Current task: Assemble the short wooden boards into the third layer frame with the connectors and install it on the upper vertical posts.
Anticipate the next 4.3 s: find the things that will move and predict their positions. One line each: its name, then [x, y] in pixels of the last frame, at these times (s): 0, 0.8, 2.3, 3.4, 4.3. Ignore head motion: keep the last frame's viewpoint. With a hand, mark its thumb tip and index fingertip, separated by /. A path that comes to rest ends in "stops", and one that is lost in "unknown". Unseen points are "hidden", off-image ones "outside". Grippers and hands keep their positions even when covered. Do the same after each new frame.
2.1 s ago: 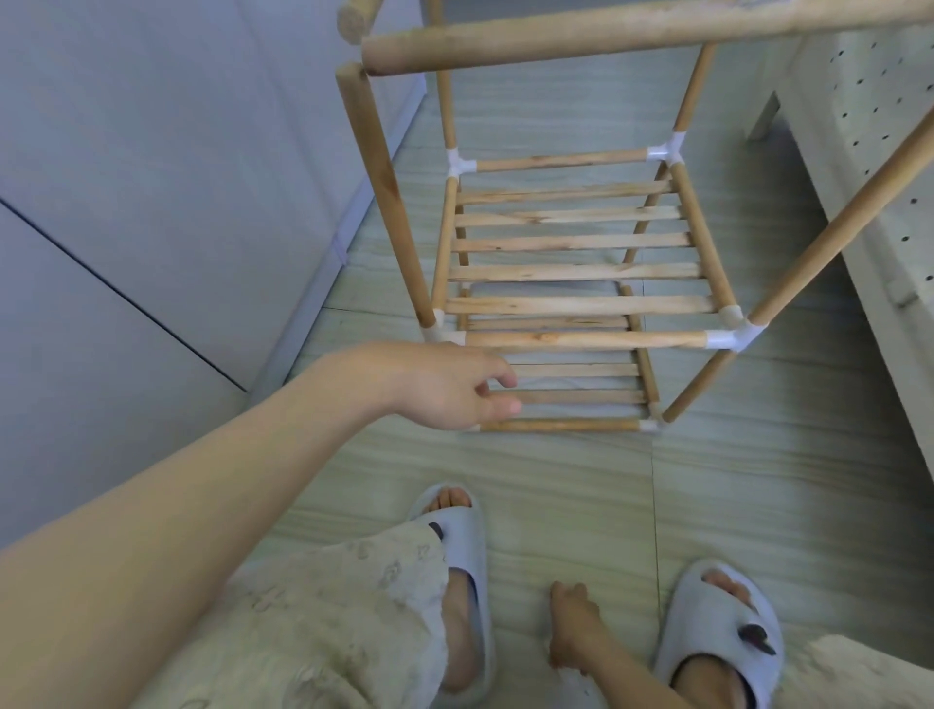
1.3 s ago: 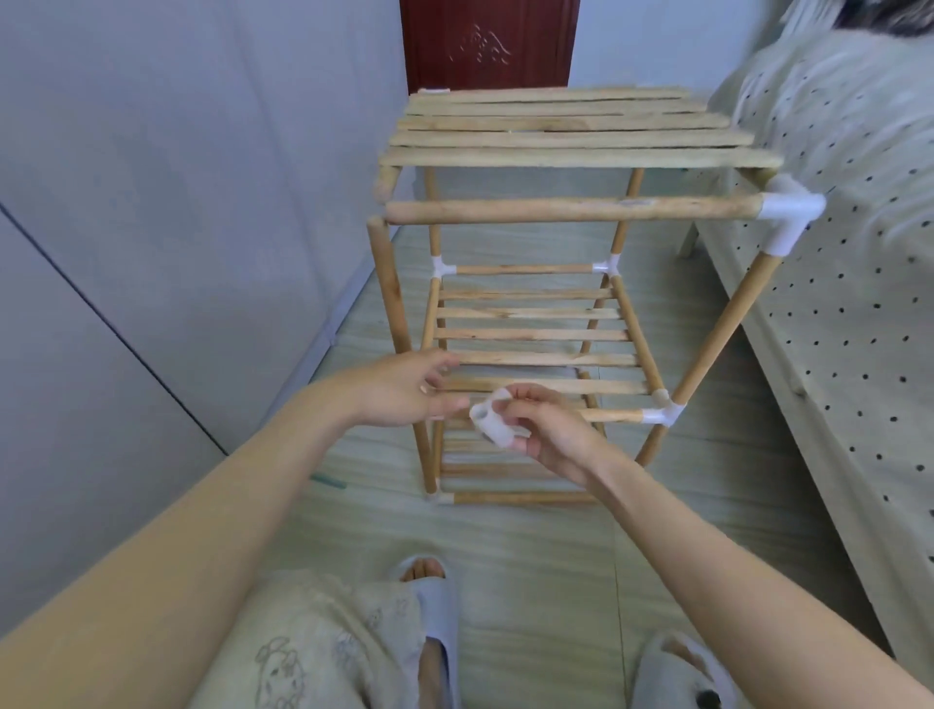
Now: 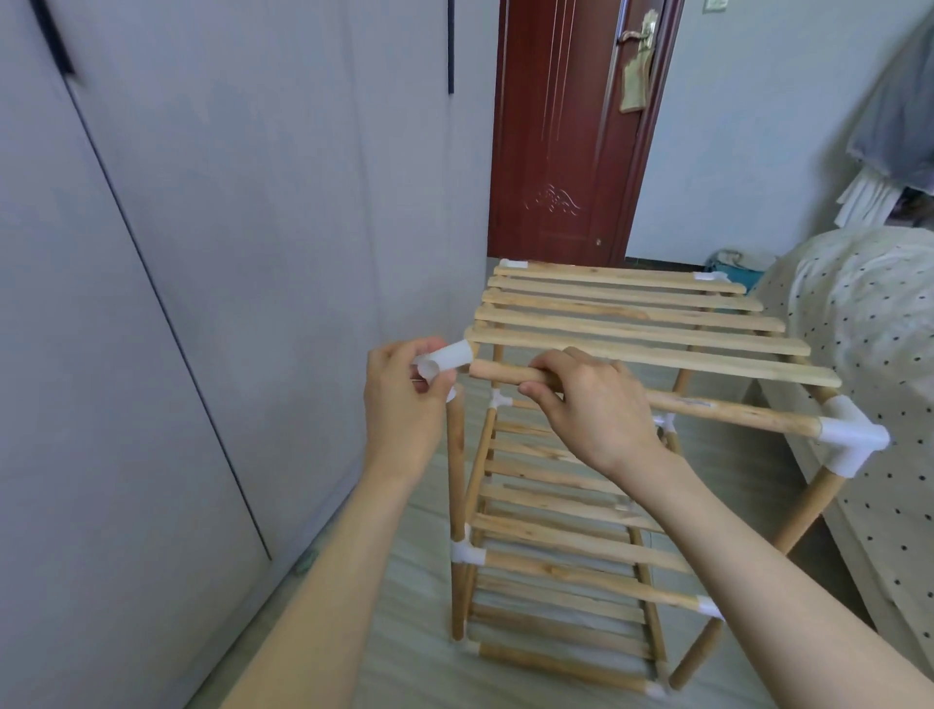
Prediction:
wooden slatted shelf rack: [591, 468] [604, 473] [625, 472] [612, 475] [609, 481]
white plastic corner connector: [444, 363] [458, 357] [497, 423] [511, 408] [524, 407]
left hand: [444, 371]/[446, 339] [450, 365]/[466, 338] [491, 338]/[527, 372] [509, 405]/[524, 416] [527, 467]/[535, 444]
right hand: [519, 373]/[529, 362] [537, 377]/[543, 369] [565, 376]/[588, 432] [590, 359]/[606, 419] [606, 361]/[620, 424]

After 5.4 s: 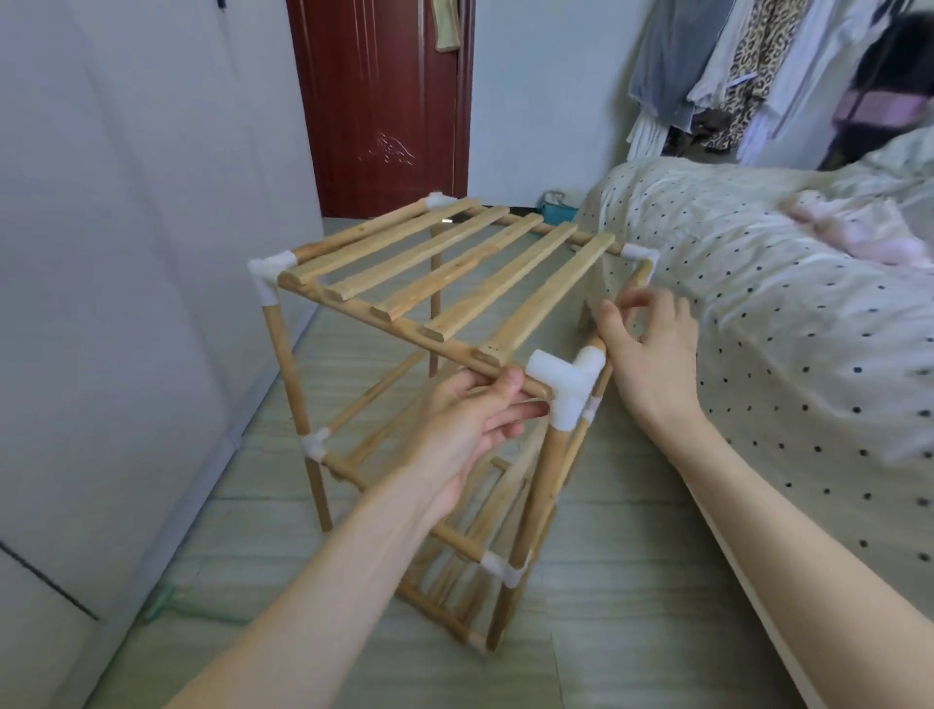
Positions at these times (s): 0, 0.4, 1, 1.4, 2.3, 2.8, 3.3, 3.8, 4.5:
wooden slatted shelf rack: [445, 402] [474, 418] [492, 408] [484, 411] [474, 411] stops
white plastic corner connector: [566, 380] [620, 374] [652, 364] [645, 369] [627, 366] [621, 362] [644, 373] [631, 377] [676, 351]
left hand: [521, 373]/[527, 374] [597, 365]/[570, 374] [597, 381]/[626, 325] [592, 373]/[598, 345] [646, 375]/[595, 360] [622, 377]/[604, 338] [562, 362]/[528, 359] [559, 363]/[524, 363] [338, 267]/[323, 266]
right hand: [604, 300]/[614, 308] [635, 329]/[636, 349] [670, 331]/[671, 290] [670, 336]/[646, 330] [661, 343]/[650, 320] [653, 336]/[655, 303] [669, 275]/[631, 288] [639, 293]/[612, 293] [665, 281]/[637, 297]

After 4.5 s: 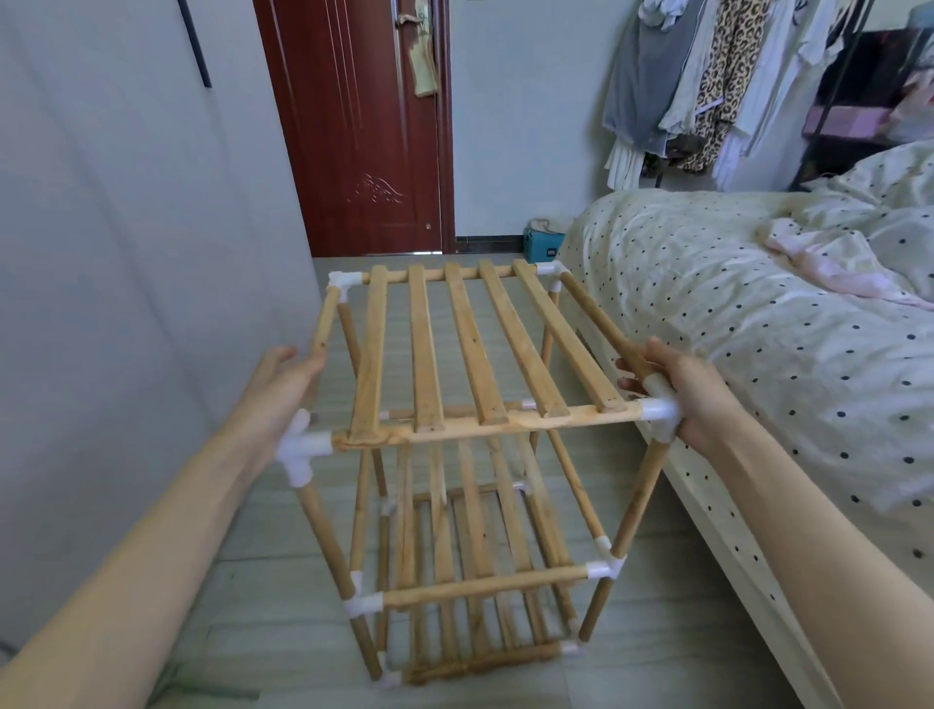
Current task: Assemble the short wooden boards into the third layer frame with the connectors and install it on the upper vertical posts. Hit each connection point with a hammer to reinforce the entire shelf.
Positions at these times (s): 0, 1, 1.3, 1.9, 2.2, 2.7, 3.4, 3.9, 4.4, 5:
wooden slatted shelf rack: [467, 468] [473, 459] [474, 468] [463, 393] [403, 461] [403, 461] [403, 461] [403, 461] [460, 391] [453, 395]
white plastic corner connector: [660, 409] [651, 401] [642, 390] [590, 311] stops
small teal hammer: [201, 687] [201, 687] [201, 687] [201, 687] [201, 687] [201, 687] [249, 653] [340, 440] [407, 334] [378, 329]
left hand: [326, 352]/[312, 347] [341, 383]/[339, 393] [328, 370]/[331, 396] [329, 319]/[329, 309] [325, 508]/[320, 484] outside/[256, 687] [274, 689]/[269, 679] [321, 521]/[326, 505] [356, 354]/[362, 352] [365, 375]/[370, 378]
right hand: [643, 342]/[618, 357] [641, 350]/[618, 362] [669, 359]/[645, 367] [573, 329]/[599, 327] [420, 488]/[422, 476] [367, 706]/[361, 663] [349, 654]/[358, 675] [331, 468]/[345, 489] [429, 362]/[425, 371] [409, 346]/[414, 372]

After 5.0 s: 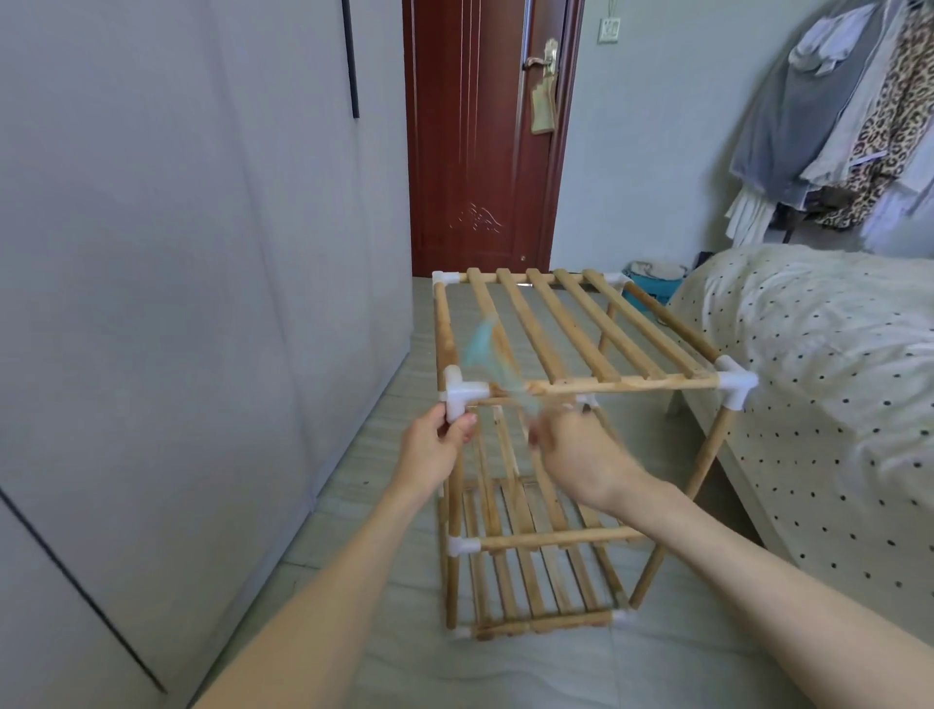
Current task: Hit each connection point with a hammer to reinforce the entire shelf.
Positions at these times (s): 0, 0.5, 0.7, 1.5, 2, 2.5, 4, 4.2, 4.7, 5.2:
wooden slatted shelf rack: [547, 446] [549, 446] [549, 444] [545, 448] [547, 453] [546, 449] [526, 456] [548, 466] stops
small teal hammer: [504, 376] [564, 281] [595, 242] [550, 266] [489, 351] [542, 311] [669, 356] [755, 372] [803, 434] outside
left hand: [469, 415]/[474, 420] [468, 416]/[473, 419] [469, 415]/[472, 420] [468, 418]/[473, 425] [469, 420]/[474, 425] [471, 426]/[473, 420] [407, 421]/[394, 406] [448, 418]/[443, 339] [536, 459]/[574, 373] [542, 461]/[571, 374]
right hand: [530, 397]/[529, 426] [562, 339]/[562, 346] [587, 322]/[585, 343] [568, 331]/[563, 347] [524, 380]/[529, 410] [560, 366]/[559, 393] [689, 391]/[686, 421] [768, 409]/[769, 444] [821, 491]/[815, 504] [892, 404]/[867, 421]

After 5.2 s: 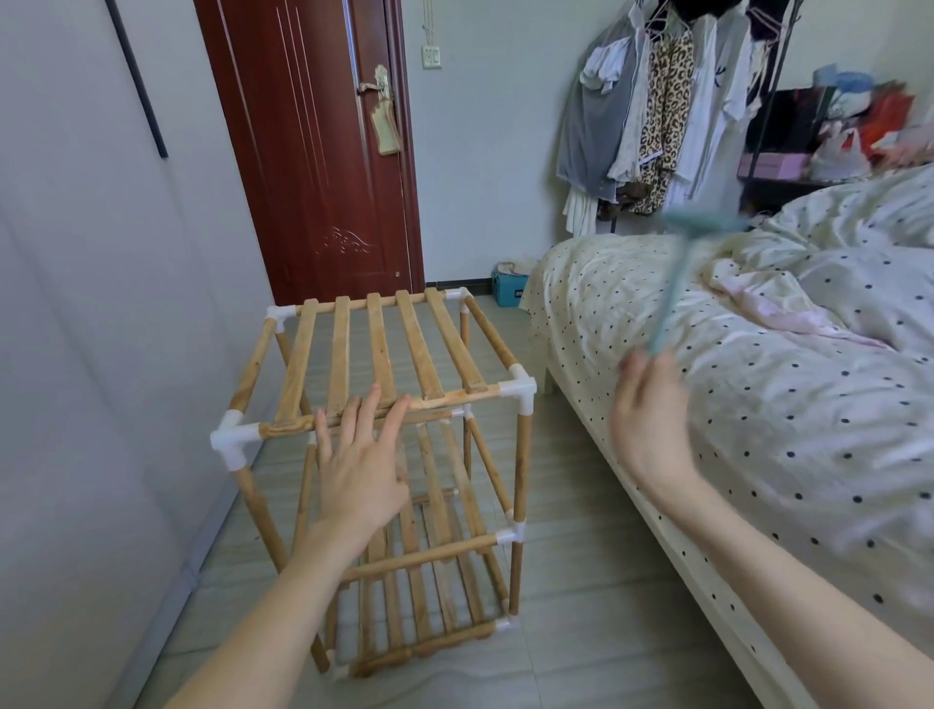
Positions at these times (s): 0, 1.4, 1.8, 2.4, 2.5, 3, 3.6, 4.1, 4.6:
wooden slatted shelf rack: [397, 475] [401, 474] [402, 473] [401, 474] [400, 473] [402, 475] [385, 483] [366, 478] [372, 475]
small teal hammer: [674, 285] [549, 423] [656, 416] [682, 413] [638, 408] [706, 451] [448, 388] [27, 538] [215, 488]
left hand: [393, 468]/[401, 383] [391, 474]/[402, 386] [393, 477]/[402, 387] [392, 476]/[401, 387] [393, 476]/[402, 388] [388, 474]/[401, 385] [388, 434]/[408, 428] [63, 548]/[90, 538] [209, 511]/[233, 513]
right hand: [619, 358]/[610, 374] [557, 453]/[550, 472] [625, 443]/[616, 449] [640, 434]/[633, 439] [607, 446]/[591, 457] [646, 456]/[626, 462] [466, 447]/[460, 468] [355, 414]/[362, 375] [381, 435]/[382, 372]

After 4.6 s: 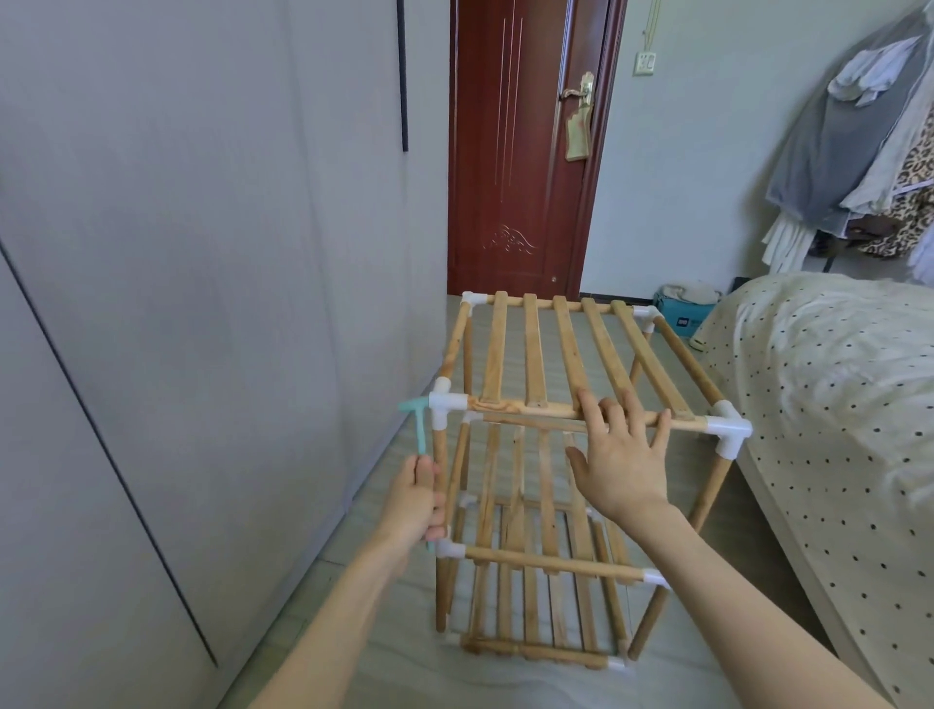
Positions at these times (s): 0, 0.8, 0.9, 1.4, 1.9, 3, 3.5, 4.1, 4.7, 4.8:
wooden slatted shelf rack: [555, 471] [558, 474] [560, 475] [561, 478] [562, 479] [602, 486] [623, 483] [649, 484] [602, 494] [594, 495]
small teal hammer: [420, 439] [301, 449] [413, 436] [320, 426] [374, 416] [449, 385] [460, 360] [569, 344] [679, 393] [682, 400]
left hand: [414, 456]/[429, 465] [345, 468]/[360, 457] [405, 469]/[418, 475] [347, 439]/[366, 446] [377, 440]/[387, 455] [436, 410]/[448, 426] [444, 389]/[457, 404] [558, 368]/[560, 388] [649, 416]/[638, 431] [656, 415]/[642, 429]
right hand: [569, 435]/[583, 375] [571, 444]/[588, 381] [566, 443]/[586, 383] [573, 447]/[589, 387] [576, 449]/[591, 388] [516, 422]/[547, 397] [651, 386]/[645, 431] [578, 419]/[593, 455] [729, 469]/[704, 444] [736, 452]/[726, 420]

